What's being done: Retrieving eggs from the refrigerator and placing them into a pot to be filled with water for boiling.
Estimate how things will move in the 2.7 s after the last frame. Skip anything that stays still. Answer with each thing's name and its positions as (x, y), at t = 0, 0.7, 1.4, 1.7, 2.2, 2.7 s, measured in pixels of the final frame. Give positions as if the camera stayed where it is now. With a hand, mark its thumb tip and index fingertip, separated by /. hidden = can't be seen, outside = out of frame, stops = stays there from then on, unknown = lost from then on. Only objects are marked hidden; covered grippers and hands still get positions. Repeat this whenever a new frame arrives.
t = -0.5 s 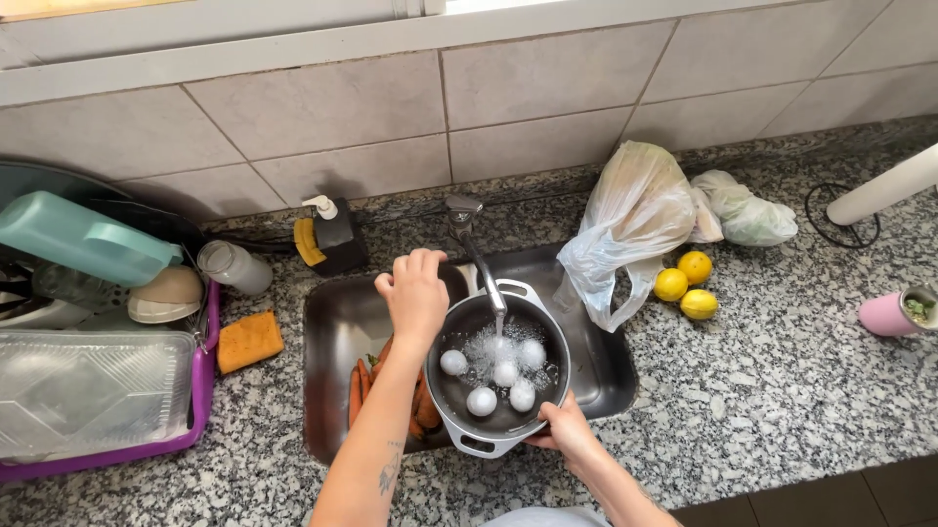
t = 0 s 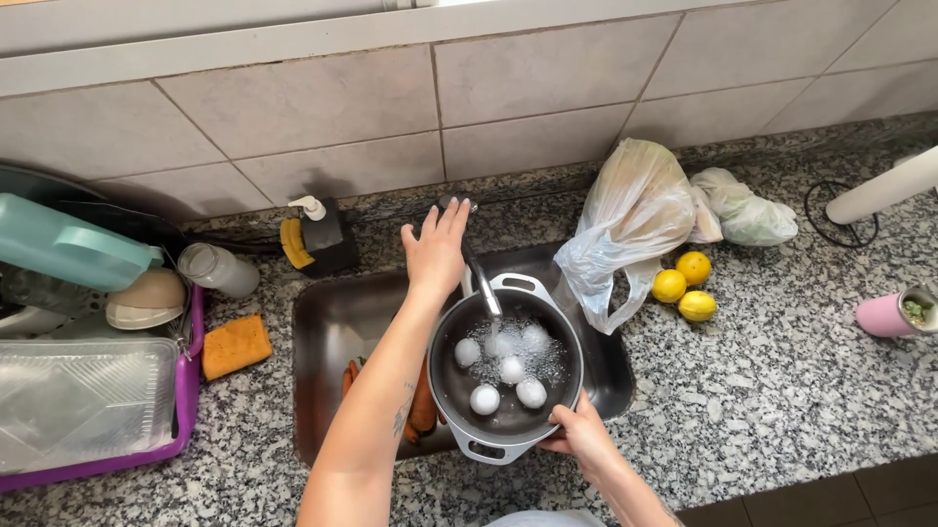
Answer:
gray two-handled pot with eggs: (506, 369) (510, 387) (513, 384) (510, 385) (515, 388) (621, 427)
left hand: (441, 250)/(464, 203) (446, 248)/(471, 203) (449, 242)/(472, 203) (448, 244)/(472, 203) (446, 278)/(464, 251) (552, 430)/(555, 370)
right hand: (552, 418)/(552, 384) (560, 436)/(556, 407) (560, 434)/(557, 406) (561, 436)/(557, 409) (562, 441)/(560, 414) (667, 501)/(661, 477)

